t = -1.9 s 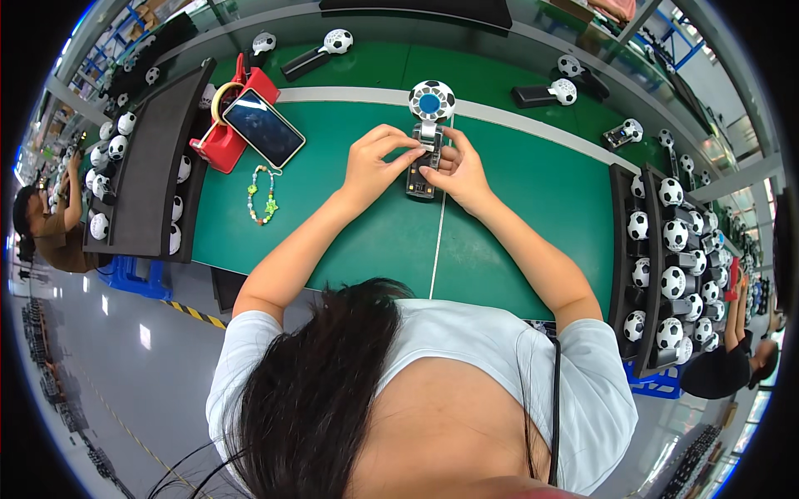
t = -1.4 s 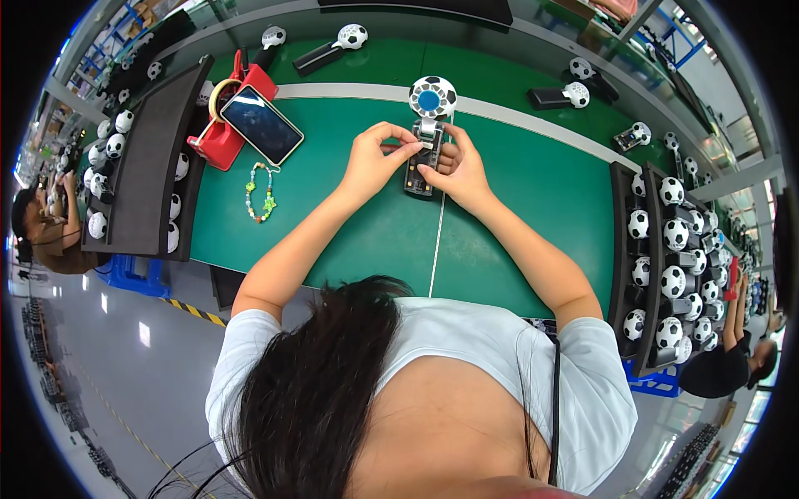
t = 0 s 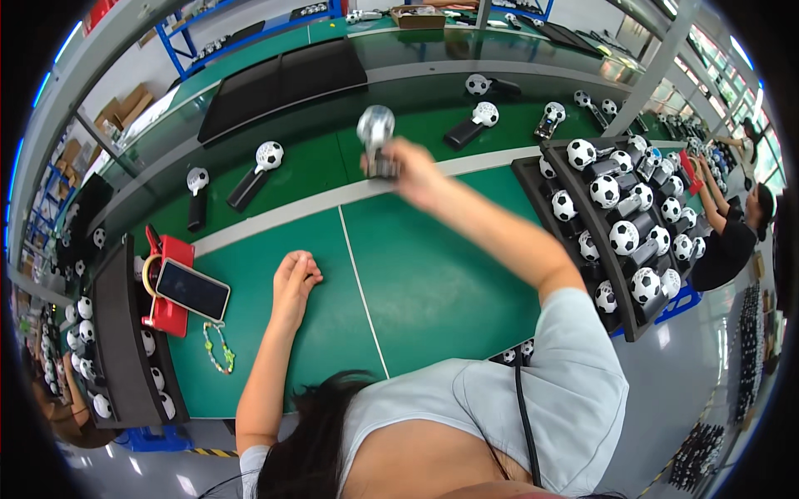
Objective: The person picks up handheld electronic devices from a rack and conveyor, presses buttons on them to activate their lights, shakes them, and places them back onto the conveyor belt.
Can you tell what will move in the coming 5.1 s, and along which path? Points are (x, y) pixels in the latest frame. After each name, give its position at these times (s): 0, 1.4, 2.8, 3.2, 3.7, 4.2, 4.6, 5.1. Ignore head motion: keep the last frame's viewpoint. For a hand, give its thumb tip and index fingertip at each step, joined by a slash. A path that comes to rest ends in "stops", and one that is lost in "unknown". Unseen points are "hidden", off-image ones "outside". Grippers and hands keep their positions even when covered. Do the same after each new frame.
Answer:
soccer-ball handheld fan: (378, 141) (352, 182) (320, 229) stops
soccer-ball handheld fan: (472, 125) (397, 127) (349, 217) stops
left hand: (302, 257)/(309, 256) (365, 199)/(358, 179) (335, 255)/(322, 219) stops
right hand: (384, 144)/(372, 144) (397, 126)/(386, 126) (360, 245)/(348, 203) (361, 247)/(347, 203) (361, 248)/(350, 207) (361, 247)/(347, 203) stops

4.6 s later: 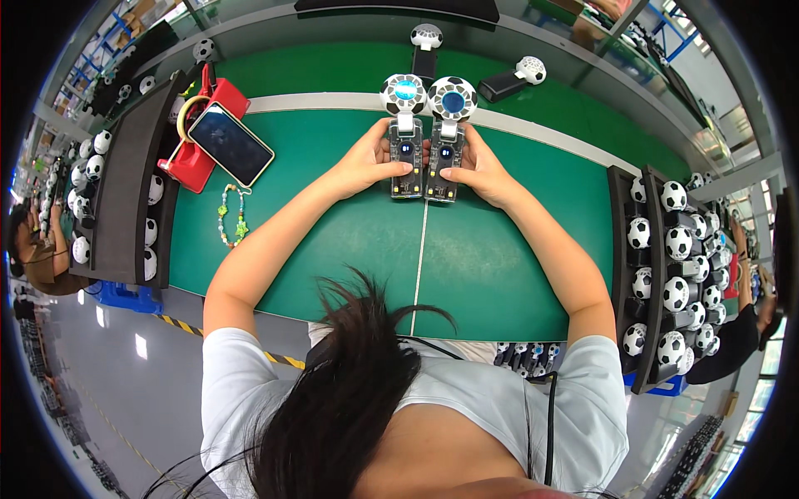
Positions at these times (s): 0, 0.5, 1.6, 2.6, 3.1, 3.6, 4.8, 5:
soccer-ball handheld fan: (404, 135) (404, 136) (405, 133) (169, 280) (344, 30) (483, 56) stops
soccer-ball handheld fan: (447, 137) (446, 139) (449, 141) (594, 297) (759, 219) (731, 347) (526, 151) (513, 156)
soccer-ball handheld fan: (426, 51) (426, 51) (426, 51) (426, 51) (426, 51) (555, 83) (416, 150) (415, 150)
soccer-ball handheld fan: (514, 79) (514, 79) (514, 79) (514, 79) (514, 79) (514, 79) (514, 79) (646, 131)
left hand: (411, 168)/(410, 124) (410, 166)/(405, 123) (411, 172)/(409, 121) (167, 212)/(165, 211) (367, 25)/(347, 27) (558, 98)/(523, 75) (403, 148)/(403, 142) (416, 169)/(412, 153)
right hand: (443, 173)/(443, 119) (442, 172)/(445, 118) (442, 181)/(445, 118) (743, 271)/(733, 230) (767, 267)/(760, 190) (741, 362)/(745, 360) (493, 124)/(516, 113) (611, 112)/(637, 128)

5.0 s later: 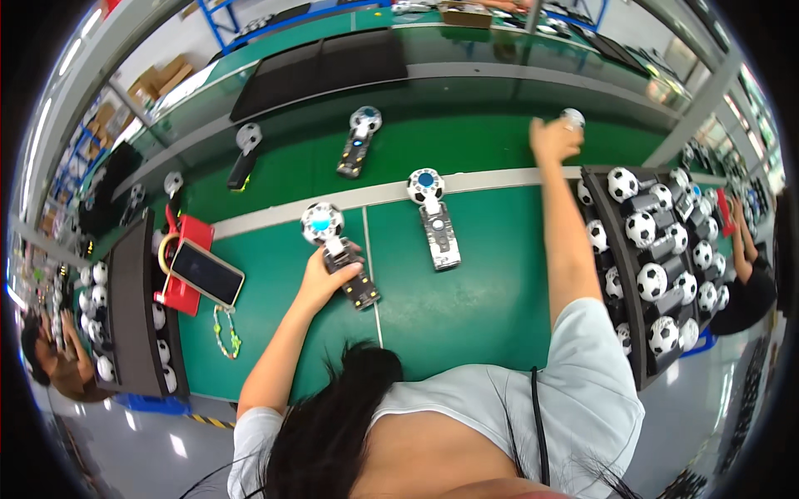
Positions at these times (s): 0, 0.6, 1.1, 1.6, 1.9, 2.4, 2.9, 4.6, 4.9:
soccer-ball handheld fan: (338, 254) (318, 265) (296, 280) (296, 286) (295, 290) (295, 293) (298, 292) (162, 274) (307, 162)
soccer-ball handheld fan: (566, 131) (329, 224) (284, 301) (299, 302) (301, 305) (314, 296) (322, 289) (561, 167) (447, 139)
left hand: (355, 261)/(351, 246) (355, 278)/(348, 238) (345, 282)/(334, 241) (345, 281)/(336, 239) (345, 282)/(335, 239) (345, 281)/(333, 238) (346, 283)/(336, 240) (157, 308)/(169, 269) (339, 134)/(325, 130)
right hand: (537, 121)/(568, 124) (423, 191)/(398, 182) (375, 268)/(363, 245) (375, 273)/(361, 241) (373, 278)/(360, 241) (375, 277)/(362, 243) (376, 277)/(361, 244) (524, 154)/(533, 125) (437, 135)/(455, 116)

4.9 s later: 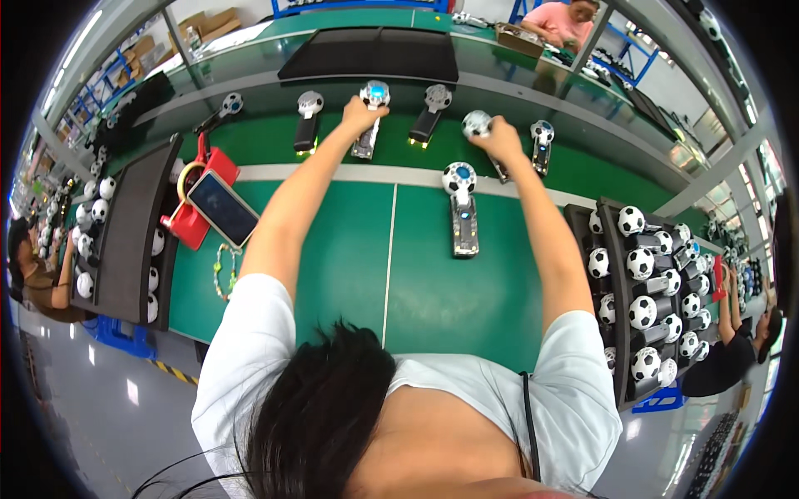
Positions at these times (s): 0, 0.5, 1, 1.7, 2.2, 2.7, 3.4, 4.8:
soccer-ball handheld fan: (462, 208) (452, 204) (690, 327) (485, 144) (553, 166) stops
soccer-ball handheld fan: (370, 119) (367, 135) stops
soccer-ball handheld fan: (488, 142) (491, 156) (491, 156) (527, 161) (545, 164) (581, 171) stops
soccer-ball handheld fan: (431, 115) (433, 108) (375, 213) (386, 227) (365, 202) (343, 200) (336, 186) (346, 189)
soccer-ball handheld fan: (307, 121) (307, 121) (307, 121) (307, 121) (307, 121) (307, 121) (370, 186) (371, 191)
left hand: (387, 112)/(374, 105) (449, 129)/(435, 113) (401, 230)/(394, 205) (390, 242)/(385, 215) (341, 200)/(360, 209) (355, 213)/(360, 201) (361, 204)/(358, 175) (362, 207)/(360, 180)
right hand: (477, 138)/(496, 126) (447, 198)/(450, 195) (680, 411)/(723, 390) (466, 129)/(483, 123) (526, 164)/(544, 148) (464, 124)/(476, 109) (395, 192)/(386, 179) (387, 211)/(386, 175)

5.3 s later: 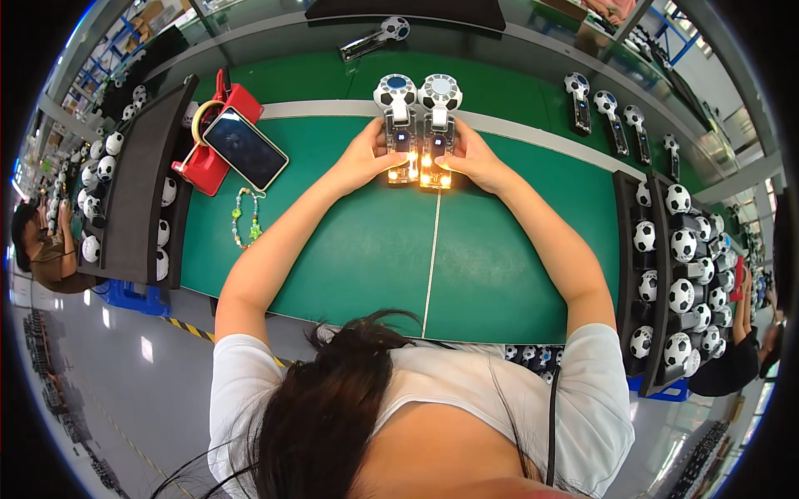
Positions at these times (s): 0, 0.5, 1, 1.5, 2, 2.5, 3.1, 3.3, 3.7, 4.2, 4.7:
soccer-ball handheld fan: (398, 128) (435, 127) (402, 129) (397, 131) (226, 71) (114, 150) (304, 8) (351, 46) (356, 47) (378, 51) (409, 55)
soccer-ball handheld fan: (438, 130) (465, 130) (439, 130) (435, 132) (580, 133) (723, 261) (631, 15) (552, 42) (671, 146) stops
soccer-ball handheld fan: (376, 37) (376, 37) (376, 37) (376, 37) (376, 37) (376, 37) (376, 37) (376, 37) (480, 38) (495, 45) (442, 75)
left hand: (407, 154)/(401, 121) (397, 161)/(391, 123) (405, 162)/(400, 120) (401, 168)/(397, 121) (238, 92)/(311, 95) (60, 175)/(55, 146) outside (378, 45)/(363, 47) (395, 63)/(372, 55) (407, 63)/(395, 61) (407, 73)/(404, 68)
right hand: (436, 159)/(433, 117) (428, 168)/(423, 122) (434, 162)/(431, 119) (434, 173)/(427, 124) (662, 170)/(598, 127) (752, 293)/(757, 287) (563, 31)/(576, 33) (522, 60)/(552, 59) (473, 62)/(491, 48) (503, 56)/(529, 60) (464, 80)/(436, 85)

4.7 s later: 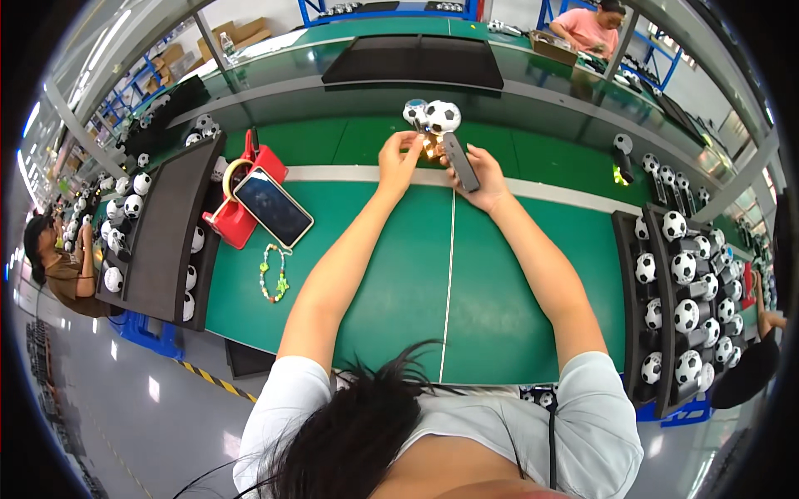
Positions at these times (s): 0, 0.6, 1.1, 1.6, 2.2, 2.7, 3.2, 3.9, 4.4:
soccer-ball handheld fan: (424, 130) (452, 142) stops
soccer-ball handheld fan: (452, 143) (425, 191) (429, 189) (425, 189) (426, 186) (428, 189) (426, 189) (439, 200) (693, 287)
left hand: (421, 139)/(418, 134) (434, 165)/(432, 167) (434, 169)/(438, 161) (433, 168)/(438, 160) (429, 166)/(439, 163) (431, 167)/(440, 162) (430, 166)/(439, 161) (406, 170)/(414, 156) (375, 200)/(386, 207)
right hand: (471, 143)/(447, 150) (434, 211)/(424, 193) (438, 214)/(423, 194) (438, 215)/(423, 193) (439, 211)/(425, 189) (438, 213)/(424, 193) (437, 214)/(424, 193) (442, 202)/(434, 200) (716, 278)/(712, 254)

